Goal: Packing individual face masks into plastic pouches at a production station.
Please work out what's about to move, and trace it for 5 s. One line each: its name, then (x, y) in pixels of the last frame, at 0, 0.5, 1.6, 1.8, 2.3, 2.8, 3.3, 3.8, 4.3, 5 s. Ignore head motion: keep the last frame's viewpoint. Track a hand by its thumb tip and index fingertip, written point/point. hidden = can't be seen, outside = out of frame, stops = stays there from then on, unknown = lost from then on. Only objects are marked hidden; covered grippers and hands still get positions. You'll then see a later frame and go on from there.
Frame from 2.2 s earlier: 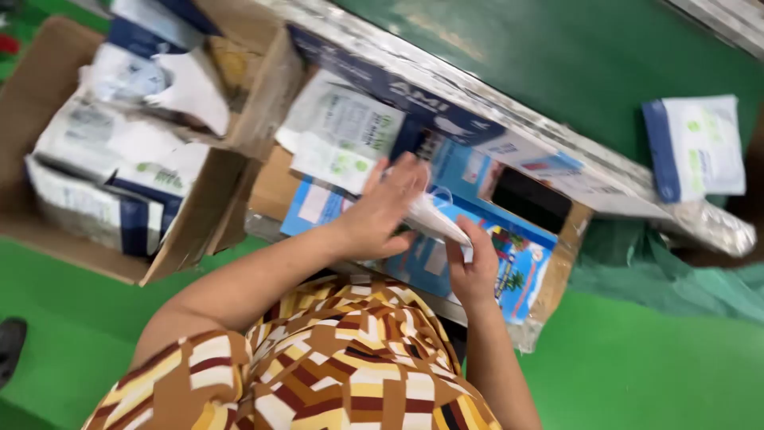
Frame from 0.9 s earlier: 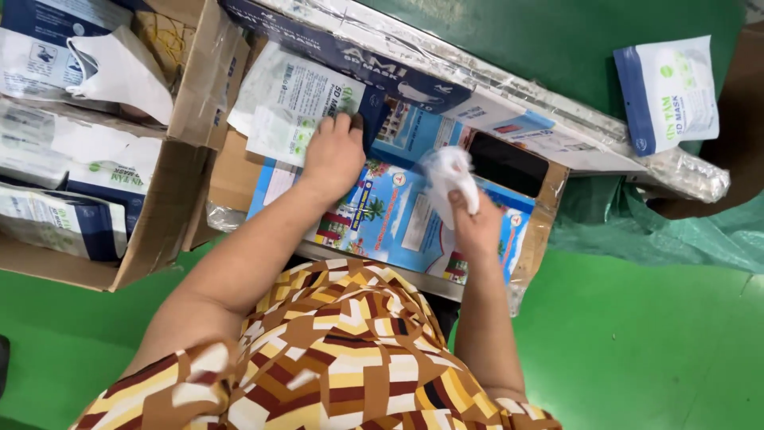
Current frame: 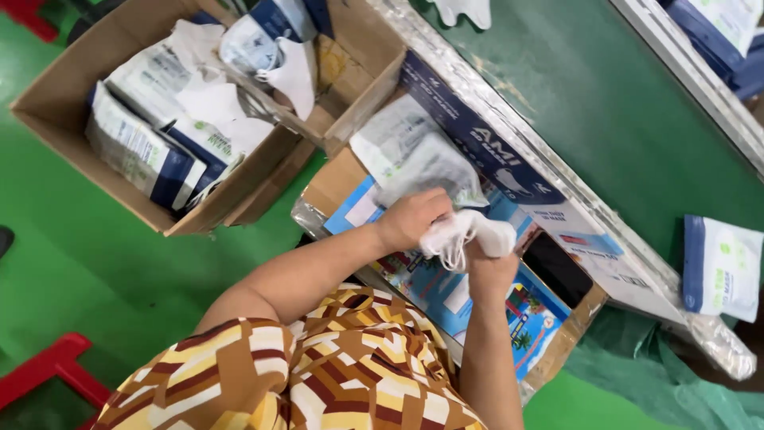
stack of white face masks: (470, 236) (483, 252) hidden hidden hidden hidden hidden hidden hidden hidden
stack of white face masks: (462, 11) (462, 11) (462, 11) (462, 11) (567, 90) (476, 248) (460, 257) (532, 343) (485, 255) (466, 258)
white and navy mask pouch: (432, 179) (421, 237) (463, 254) (662, 201) outside stops
white and navy mask pouch: (388, 137) (388, 137) (388, 137) (388, 137) (388, 137) (388, 137) (388, 137) (431, 158) (423, 158) (443, 167)
left hand: (452, 229)/(445, 219) (471, 228)/(473, 193) (468, 233)/(464, 226) (505, 100)/(514, 59) (542, 99)/(554, 87) (451, 258)/(496, 201) (454, 245)/(494, 235) (438, 204)/(452, 185) (433, 198)/(442, 181) (442, 187)/(430, 183)
right hand: (469, 234)/(479, 227) (458, 270)/(457, 251) (479, 263)/(479, 262) (587, 270)/(581, 246) (531, 276)/(541, 257) (460, 266)/(514, 235) (437, 256)/(475, 232) (532, 305)/(511, 288) (493, 280)/(499, 252) (465, 285)/(471, 268)

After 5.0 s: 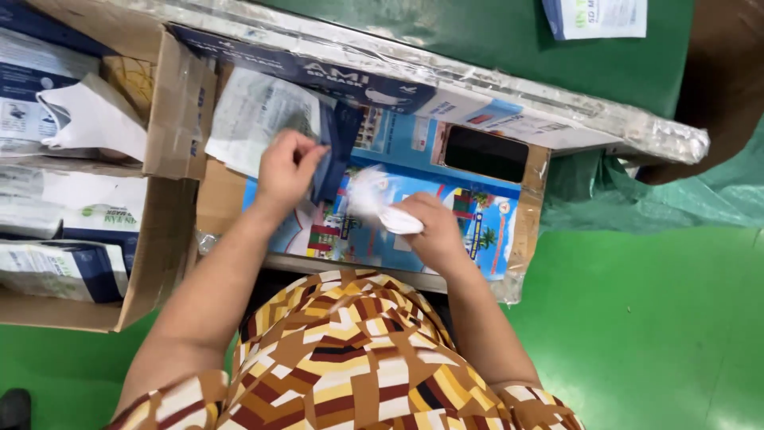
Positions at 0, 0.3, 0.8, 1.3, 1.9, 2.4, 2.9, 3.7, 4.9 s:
stack of white face masks: (382, 203) (343, 194) (379, 189) hidden hidden hidden hidden hidden hidden
stack of white face masks: hidden hidden hidden hidden hidden hidden hidden (376, 194) (400, 193)
white and navy mask pouch: (292, 134) (303, 139) (333, 183) (338, 202) (332, 235) (395, 163) (610, 67) stops
white and navy mask pouch: hidden hidden (274, 123) (274, 123) (274, 123) (274, 123) (274, 123) (274, 123) (259, 135)
left hand: (324, 147)/(311, 150) (349, 197)/(341, 183) (345, 175)/(334, 150) (340, 166)/(333, 159) (352, 215)/(355, 202) (327, 129)/(321, 113) unknown
right hand: (397, 228)/(391, 209) (356, 194)/(362, 175) (364, 209)/(361, 196) (367, 213)/(371, 200) (372, 217)/(368, 205) (437, 181)/(430, 182) (454, 182)/(443, 174) (378, 208)/(404, 162) (414, 207)/(412, 182)

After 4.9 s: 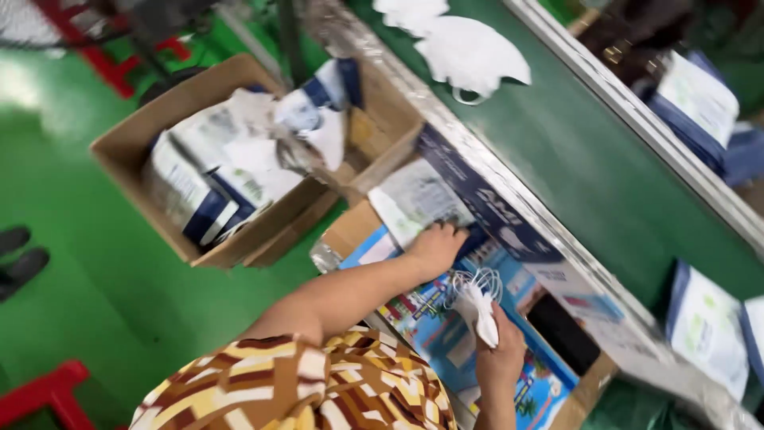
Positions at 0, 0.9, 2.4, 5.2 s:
white and navy mask pouch: (423, 205) (469, 283) (475, 315) hidden
left hand: (452, 246)/(456, 236) (477, 285)/(482, 264) (481, 288)/(483, 280) (107, 67)/(137, 51)
right hand: (482, 327)/(493, 307) (455, 310)/(458, 299) (499, 326)/(500, 330) unknown

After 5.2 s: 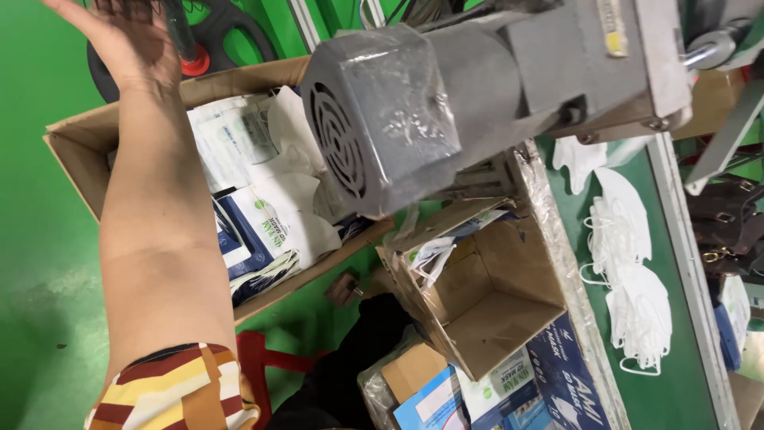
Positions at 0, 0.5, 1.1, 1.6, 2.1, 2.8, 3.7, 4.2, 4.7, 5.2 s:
stack of white face masks: (639, 315) (639, 315) (639, 315) (639, 315) (639, 315) (658, 283) outside outside outside outside
black wire-guard pedestal fan: (131, 5) outside outside hidden hidden hidden hidden hidden hidden hidden
left hand: (51, 9)/outside outside (17, 96)/(42, 75) outside/(457, 429) (455, 408)/(480, 396) (628, 292)/(674, 286) outside outside outside outside

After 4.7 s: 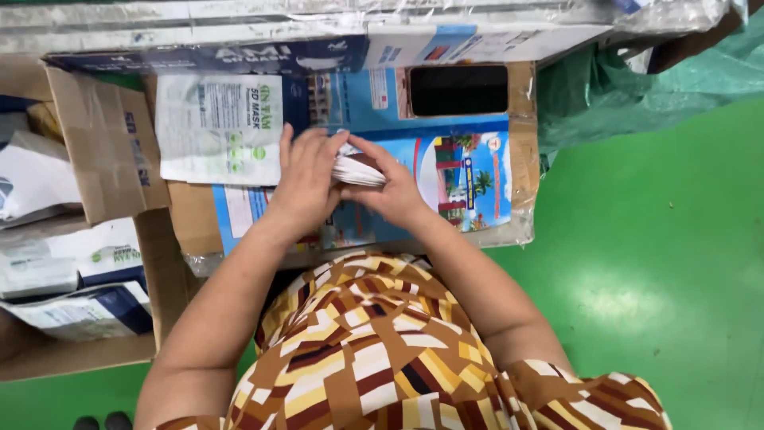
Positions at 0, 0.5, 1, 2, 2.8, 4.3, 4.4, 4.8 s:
stack of white face masks: (357, 168) (362, 163) (372, 135) (352, 144) hidden hidden hidden hidden
white and navy mask pouch: (229, 129) (229, 129) (225, 110) (290, 145) (323, 172) outside stops
left hand: (341, 189)/(344, 132) (302, 164)/(312, 123) (298, 134)/(290, 110) (310, 138)/(297, 123) (306, 146)/(296, 139) unknown
right hand: (347, 193)/(356, 142) (376, 181)/(369, 163) (393, 157)/(390, 127) (340, 175)/(336, 162) (348, 176)/(349, 151) unknown

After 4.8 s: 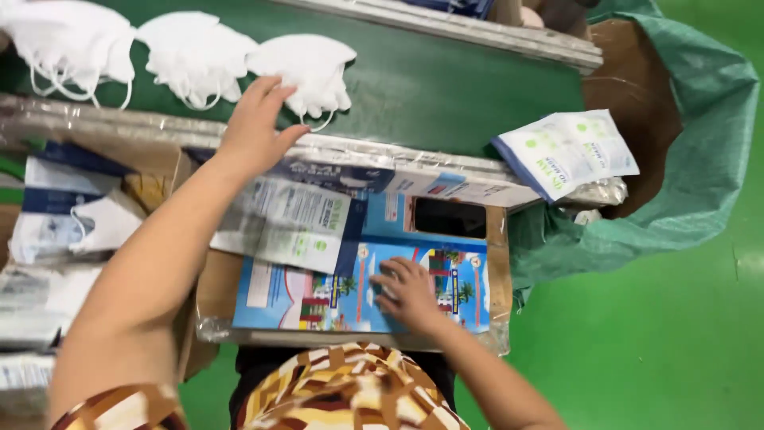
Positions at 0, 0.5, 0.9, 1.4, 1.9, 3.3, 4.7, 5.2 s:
stack of white face masks: (303, 69) (322, 117) (338, 249) (354, 255) (351, 277) (386, 252) hidden hidden
white and navy mask pouch: (298, 225) (298, 225) (298, 225) (298, 225) (298, 225) (341, 229) (338, 297) (525, 82)
left hand: (302, 133)/(289, 89) (304, 140)/(310, 119) (314, 272)/(300, 232) (336, 273)/(349, 239) (334, 273)/(352, 231) (344, 267)/(334, 265) (340, 271)/(343, 261) (309, 69)/(315, 31)
right hand: (380, 297)/(376, 276) (392, 280)/(394, 254) (360, 261)/(370, 237) (345, 286)/(366, 244) (346, 279)/(346, 256) (366, 262)/(373, 251) (365, 276)/(365, 271) (418, 225)/(409, 218)

